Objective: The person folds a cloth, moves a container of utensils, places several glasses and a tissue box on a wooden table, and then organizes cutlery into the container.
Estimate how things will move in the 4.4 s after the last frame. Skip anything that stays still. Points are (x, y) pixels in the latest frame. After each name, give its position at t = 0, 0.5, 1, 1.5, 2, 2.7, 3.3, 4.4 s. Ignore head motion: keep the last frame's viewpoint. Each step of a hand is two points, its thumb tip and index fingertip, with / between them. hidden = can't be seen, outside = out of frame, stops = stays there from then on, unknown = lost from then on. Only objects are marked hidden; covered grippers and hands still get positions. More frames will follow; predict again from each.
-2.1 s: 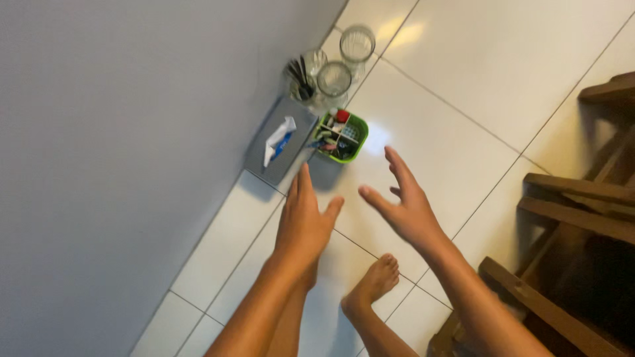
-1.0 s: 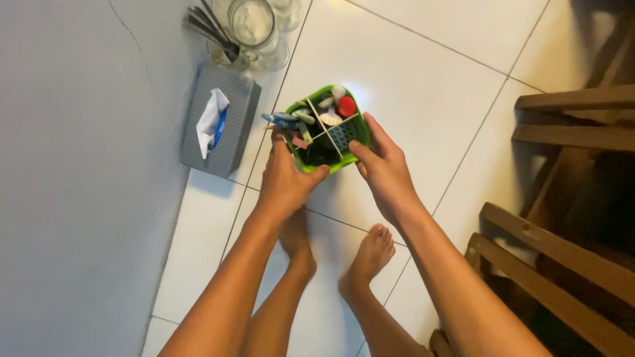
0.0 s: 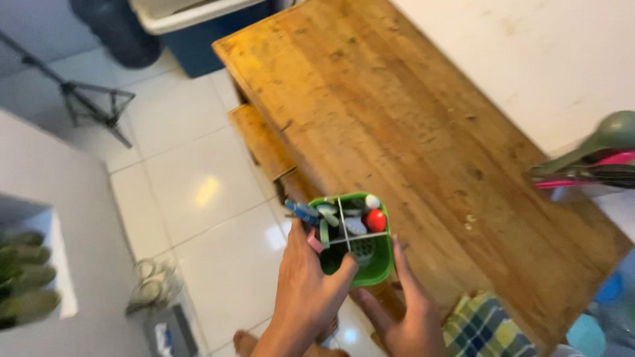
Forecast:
green utensil caddy: (349, 239) (482, 237) (471, 222) (463, 236) (546, 236) (617, 225) (606, 212) (599, 217)
clear container of ladles: (585, 174) (585, 174) (585, 174) (585, 174) (585, 174) (585, 174) (550, 161) (566, 165)
left hand: (349, 258)/(317, 216) (478, 249)/(438, 210) (449, 243)/(438, 200) (421, 261)/(442, 204) (499, 255)/(517, 197) (576, 231)/(589, 195) (542, 202)/(530, 199) (538, 215)/(523, 216)
right hand: (363, 293)/(400, 232) (454, 284)/(500, 266) (445, 264)/(490, 260) (437, 267)/(484, 245) (513, 260)/(544, 244) (581, 248)/(617, 239) (587, 227)/(617, 220) (562, 247)/(616, 255)

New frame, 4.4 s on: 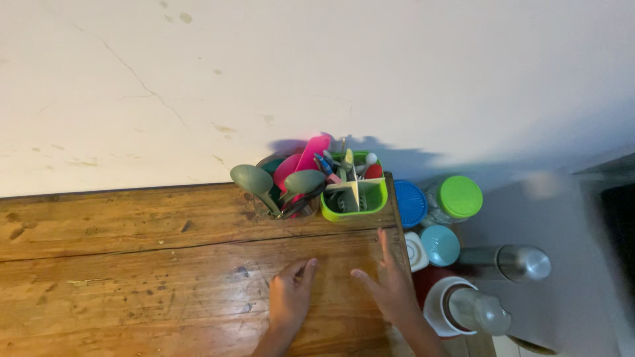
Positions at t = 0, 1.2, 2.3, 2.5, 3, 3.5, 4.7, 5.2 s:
left hand: (314, 263)/(310, 265) outside outside outside outside outside outside outside
right hand: (352, 272)/(387, 225) outside outside outside outside outside outside outside

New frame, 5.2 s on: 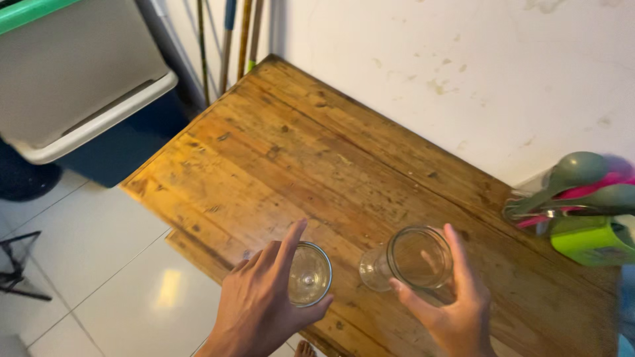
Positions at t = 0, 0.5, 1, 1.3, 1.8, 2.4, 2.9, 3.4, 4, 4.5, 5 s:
tall footed sundae glass: (306, 274) (333, 209) (336, 151) (351, 124) (374, 120) (421, 142) (420, 128) (417, 136) stops
tall footed sundae glass: (409, 260) (396, 225) (388, 176) (393, 142) (411, 133) (462, 163) (453, 152) stops
left hand: (326, 300)/(301, 214) (353, 209)/(346, 133) (349, 134)/(345, 65) (364, 102)/(354, 38) (390, 94)/(381, 34) (441, 116)/(437, 58) (451, 104)/(435, 59) (374, 134)/(362, 85) outside outside outside
right hand: (402, 282)/(454, 227) (388, 218)/(437, 177) (377, 145)/(425, 115) (379, 100)/(423, 73) (397, 85)/(445, 62) (454, 114)/(511, 104) (453, 107)/(510, 94) (381, 145)/(421, 108) outside outside outside

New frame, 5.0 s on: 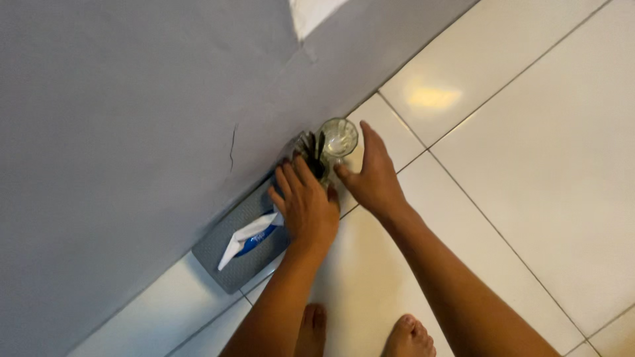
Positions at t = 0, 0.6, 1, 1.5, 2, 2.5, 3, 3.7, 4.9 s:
small glass mug: (315, 169) (312, 175) (309, 172) (311, 172) (427, 291) outside hidden outside hidden
small glass mug: (338, 138) (337, 148) (337, 148) (384, 148) (562, 307) outside outside outside hidden
bunch of metal spoons: (312, 154) (320, 152) (317, 144) (332, 147) outside hidden hidden hidden hidden
left hand: (336, 187)/(296, 154) (336, 174)/(310, 155) (334, 168)/(306, 144) (345, 179)/(315, 147) outside unknown
right hand: (337, 166)/(365, 121) (331, 157)/(358, 126) (331, 149)/(358, 122) (393, 155)/(429, 117) unknown

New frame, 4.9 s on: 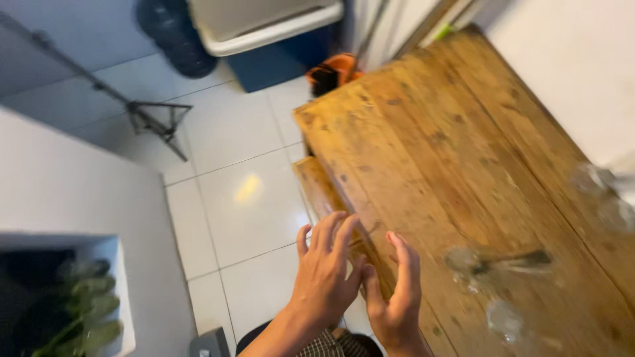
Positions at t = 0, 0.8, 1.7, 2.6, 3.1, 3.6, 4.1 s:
gray tissue box: (209, 346) (209, 346) (118, 313) (317, 297) (550, 166) (599, 217) (552, 218)
left hand: (363, 260)/(353, 218) outside (144, 316)/(154, 320) (258, 288)/(249, 273) (448, 126)/(427, 114) (545, 175)/(537, 160) (505, 186)/(499, 168)
right hand: (372, 266)/(394, 235) (155, 338)/(163, 304) (159, 288)/(167, 274) (384, 333)/(400, 280) (592, 280)/outside (621, 313)/(626, 294) (566, 294)/(564, 288)

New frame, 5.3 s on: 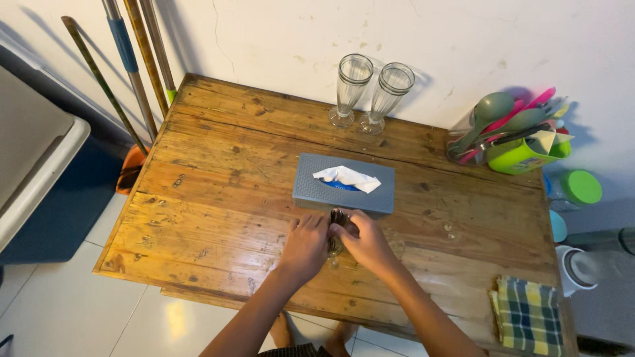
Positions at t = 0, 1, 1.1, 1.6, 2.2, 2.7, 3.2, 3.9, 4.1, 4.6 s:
bunch of metal spoons: (338, 220) (344, 229) (346, 229) (424, 232) (463, 275) (449, 247) (463, 246) (467, 247) (464, 260) (467, 263)
left hand: (324, 236)/(327, 217) (309, 252)/(312, 226) (318, 252)/(315, 225) (345, 256)/(337, 231) (451, 248)/(475, 267) (458, 245)/(460, 255) (448, 270)/(447, 250) (463, 264)/(453, 246) (457, 260)/(451, 247) (352, 248)/(330, 213)
right hand: (333, 227)/(335, 211) (342, 226)/(340, 224) (345, 226)/(343, 226) (441, 224)/(438, 212) (457, 313)/(454, 296) (500, 293)/(501, 264) (465, 244)/(461, 246) (463, 241)/(464, 241) (468, 237)/(475, 225) (377, 256)/(391, 219)

